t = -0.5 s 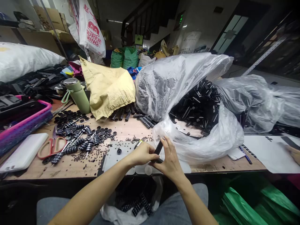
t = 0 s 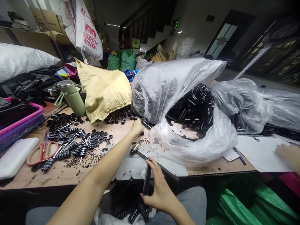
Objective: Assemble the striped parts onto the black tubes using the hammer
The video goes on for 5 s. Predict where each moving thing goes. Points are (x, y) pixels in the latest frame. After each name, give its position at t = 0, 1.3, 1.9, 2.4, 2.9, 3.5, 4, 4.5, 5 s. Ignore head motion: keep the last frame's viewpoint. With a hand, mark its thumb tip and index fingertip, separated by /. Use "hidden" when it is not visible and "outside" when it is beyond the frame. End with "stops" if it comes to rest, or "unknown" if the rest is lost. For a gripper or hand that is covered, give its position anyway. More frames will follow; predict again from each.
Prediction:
hammer with black handle: (155, 164) (155, 164) (155, 159) (150, 175) (145, 163) (150, 168) stops
black tube: (147, 179) (132, 166) (133, 162) (132, 161) (136, 174) hidden hidden hidden hidden
black and white striped part: (140, 129) (127, 164) hidden hidden hidden hidden hidden hidden hidden
black and white striped part: hidden hidden hidden hidden hidden hidden (119, 138) (136, 147) (132, 154)
black and white striped part: hidden hidden hidden hidden hidden (142, 121) (131, 141) stops
left hand: (142, 126)/(141, 122) (134, 145)/(137, 149) (128, 166)/(137, 158) (139, 172)/(139, 158) (137, 160)/(138, 156) (117, 121)/(117, 116) (125, 137)/(124, 135) (144, 145)/(142, 146) (137, 155)/(138, 150)
right hand: (145, 192)/(146, 161) (127, 185)/(134, 146) (148, 155)/(151, 154) (152, 171)/(152, 182) (150, 157)/(152, 164) (145, 122)/(145, 123) unknown

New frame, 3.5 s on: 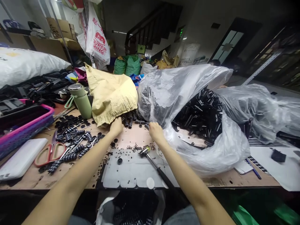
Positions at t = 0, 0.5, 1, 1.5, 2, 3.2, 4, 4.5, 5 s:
hammer with black handle: (157, 168) (157, 168) (157, 168) (157, 168) (157, 168) (157, 168) (165, 168) (165, 190) (162, 176)
black tube: hidden hidden hidden (152, 157) (151, 175) (139, 183) (140, 169) (140, 168) (140, 178)
black and white striped part: hidden (125, 143) (143, 154) (139, 162) (138, 170) (135, 180) (139, 167) hidden hidden
black and white striped part: (148, 126) (137, 147) stops
left hand: (123, 125)/(122, 121) (131, 143)/(130, 141) (151, 153)/(148, 153) (144, 163)/(145, 157) (129, 176)/(131, 165) (139, 160)/(142, 162) (138, 172)/(144, 165) (145, 181)/(145, 165) (141, 176)/(145, 172)

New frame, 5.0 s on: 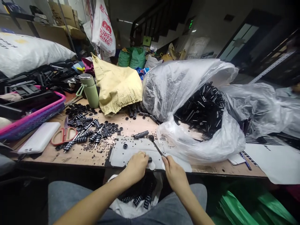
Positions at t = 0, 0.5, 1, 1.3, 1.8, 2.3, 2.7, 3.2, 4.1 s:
black and white striped part: (141, 135) (145, 135) (145, 147) (145, 142) (141, 150) (141, 155) (140, 156) (140, 156) (141, 151)
black tube: hidden hidden (161, 131) (150, 145) (146, 153) (144, 155) (142, 157) (143, 156) (143, 154)
left hand: (145, 159)/(148, 156) (149, 133)/(151, 132) (152, 133)/(152, 136) (154, 142)/(150, 142) (145, 136)/(146, 134) (146, 137)/(147, 143) (145, 140)/(146, 148) (147, 142)/(149, 151) (143, 155)/(148, 148)
right hand: (163, 160)/(164, 166) (185, 123)/(184, 125) (164, 139)/(163, 138) (148, 157)/(154, 132) (144, 168)/(150, 137) (139, 171)/(147, 139) (137, 170)/(145, 143) (138, 169)/(146, 143) (152, 157)/(156, 146)

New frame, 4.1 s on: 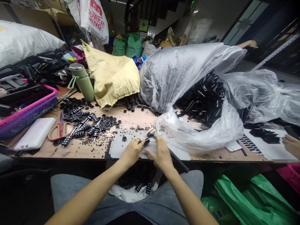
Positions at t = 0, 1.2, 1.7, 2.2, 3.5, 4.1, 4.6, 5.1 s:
hammer with black handle: (168, 149) (164, 145) (165, 150) (165, 150) (165, 150) (165, 150) (168, 147) (147, 162)
black tube: hidden hidden (178, 116) (184, 113) (143, 152) (142, 148) (139, 144) hidden
black and white striped part: hidden hidden hidden (137, 117) (140, 152) (140, 147) hidden hidden
left hand: (142, 147)/(147, 140) (144, 144)/(145, 139) (132, 104)/(131, 102) (142, 119)/(141, 115) (147, 139)/(148, 135) (144, 144)/(145, 137) (136, 147)/(143, 142) (147, 156)/(148, 142)
right hand: (151, 148)/(155, 138) (160, 144)/(163, 149) (176, 121)/(176, 123) (184, 109)/(179, 113) (139, 168)/(147, 135) (138, 159)/(143, 136) (167, 149)/(167, 154) (149, 159)/(149, 165)

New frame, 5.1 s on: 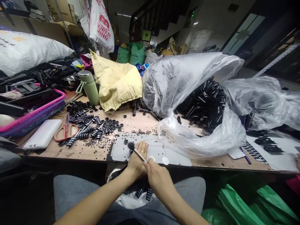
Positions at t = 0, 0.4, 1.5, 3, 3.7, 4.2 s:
hammer with black handle: (148, 165) (160, 151) (164, 151) (164, 151) (168, 159) (159, 153)
black tube: hidden hidden (150, 133) (146, 147) (140, 147) (138, 149)
black and white striped part: (134, 110) (134, 110) (141, 131) (143, 146) hidden hidden
left hand: (148, 159)/(149, 146) (147, 148)/(147, 147) (152, 129)/(147, 131) (143, 150)/(147, 142) (148, 157)/(147, 144) (150, 155)/(151, 145)
right hand: (150, 162)/(150, 168) (159, 150)/(160, 156) (148, 145)/(152, 132) (145, 156)/(150, 141) (166, 162)/(163, 167) (158, 154)/(157, 159)

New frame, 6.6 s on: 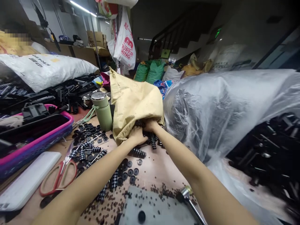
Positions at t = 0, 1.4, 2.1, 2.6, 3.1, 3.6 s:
black and white striped part: hidden (163, 200) (163, 200) (163, 200) (159, 206) outside
bunch of striped parts: (146, 133) (171, 176) stops
left hand: (146, 137)/(142, 131) outside outside outside (164, 217)/(166, 204) outside/(177, 223)
right hand: (142, 125)/(142, 120) (248, 182)/(243, 182) outside outside outside outside

